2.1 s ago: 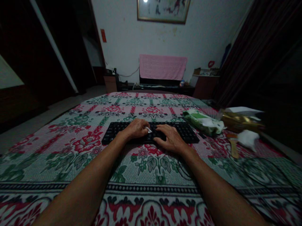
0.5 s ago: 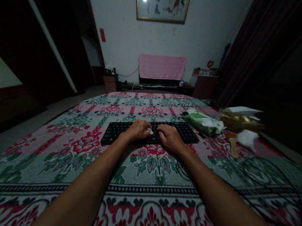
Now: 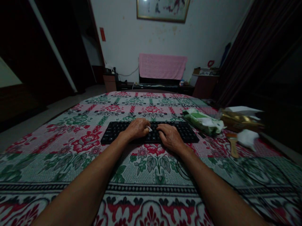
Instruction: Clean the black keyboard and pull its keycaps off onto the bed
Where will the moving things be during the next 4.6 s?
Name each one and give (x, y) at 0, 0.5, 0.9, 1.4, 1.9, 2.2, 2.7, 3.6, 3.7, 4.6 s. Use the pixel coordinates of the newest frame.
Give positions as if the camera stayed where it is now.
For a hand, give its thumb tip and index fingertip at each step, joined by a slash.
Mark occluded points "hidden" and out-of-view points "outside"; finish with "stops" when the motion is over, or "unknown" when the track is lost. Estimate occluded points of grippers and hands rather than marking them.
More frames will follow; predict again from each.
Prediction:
small white wipe: (150, 129) (149, 133) (150, 131) (150, 132) (149, 127) (151, 133) (152, 134) (149, 134) (148, 132) (151, 136)
left hand: (147, 129)/(150, 128) (148, 129)/(148, 133) (147, 129)/(149, 129) (148, 130)/(148, 131) (148, 127)/(147, 127) (147, 132)/(149, 133) (149, 134)/(151, 134) (145, 132)/(148, 134) (145, 132)/(148, 133) (148, 134)/(150, 136)

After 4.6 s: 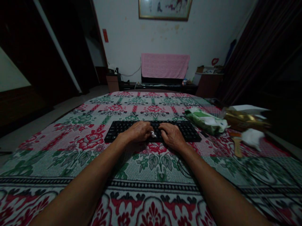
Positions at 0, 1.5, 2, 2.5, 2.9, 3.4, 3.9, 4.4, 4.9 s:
small white wipe: (153, 134) (153, 136) (147, 134) (143, 134) (147, 133) (148, 130) (148, 127) (147, 126) (147, 124)
left hand: (150, 133)/(152, 135) (149, 133)/(154, 135) (142, 133)/(148, 134) (139, 135)/(143, 133) (143, 132)/(146, 132) (143, 130)/(145, 130) (144, 127)/(144, 129) (144, 128)/(144, 130) (145, 123)/(144, 124)

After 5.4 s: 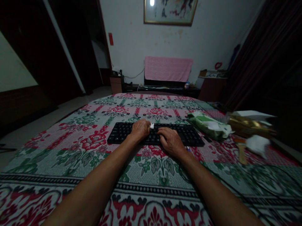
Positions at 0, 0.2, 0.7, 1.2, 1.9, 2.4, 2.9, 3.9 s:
right hand: (162, 136)/(158, 135) (162, 136)/(157, 135) (162, 136)/(157, 134) (164, 135)/(159, 134) (163, 135)/(159, 134) (163, 136)/(158, 132) (163, 137)/(156, 133) (156, 133)/(154, 130)

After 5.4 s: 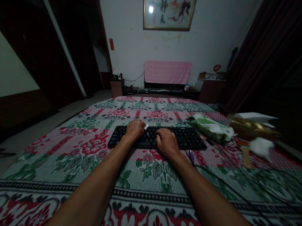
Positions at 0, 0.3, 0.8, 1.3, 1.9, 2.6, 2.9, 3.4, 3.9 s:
small white wipe: (146, 127) (148, 128) (149, 129) (147, 129) (148, 130) (149, 133) (150, 134) stops
left hand: (142, 126)/(144, 126) (144, 127)/(147, 127) (144, 128)/(147, 128) (143, 128)/(146, 128) (142, 129)/(146, 129) (146, 132)/(145, 135) (147, 133)/(147, 135) (147, 134)/(148, 134) (148, 134)/(149, 134)

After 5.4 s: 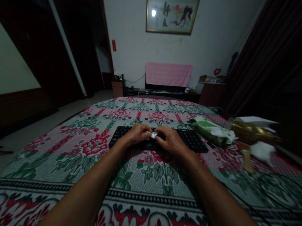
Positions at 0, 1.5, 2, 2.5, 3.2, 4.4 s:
small white wipe: (154, 135) (153, 137) (154, 136) (153, 137) (154, 139) (157, 141)
black keyboard: (157, 139) (162, 140) (165, 140) (165, 140) (166, 140) (167, 140)
left hand: (150, 134)/(152, 135) (150, 152)/(149, 129) (154, 153)/(153, 130) (147, 155)/(147, 128) (149, 152)/(149, 128) (149, 153)/(150, 129)
right hand: (158, 136)/(154, 133) (158, 139)/(155, 135) (159, 138)/(157, 135) (158, 138)/(156, 135) (160, 140)/(157, 138) (162, 141)/(159, 139)

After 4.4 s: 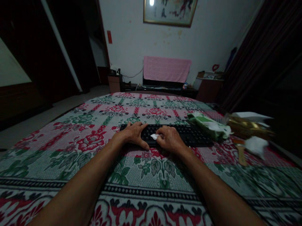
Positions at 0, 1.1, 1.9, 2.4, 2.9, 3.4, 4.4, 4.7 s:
small white wipe: (154, 136) (153, 139) (157, 139) (156, 141) (156, 143) (162, 142) (157, 138) (155, 138)
left hand: (147, 149)/(148, 125) (146, 149)/(145, 125) (143, 149)/(142, 127) (143, 149)/(143, 125) (142, 149)/(143, 126) (142, 149)/(144, 126) (143, 149)/(144, 125) (142, 148)/(143, 124)
right hand: (159, 136)/(157, 135) (158, 139)/(155, 137) (161, 138)/(158, 138) (160, 140)/(157, 140) (159, 141)/(157, 141) (166, 141)/(163, 141) (161, 137)/(159, 137) (159, 138)/(157, 138)

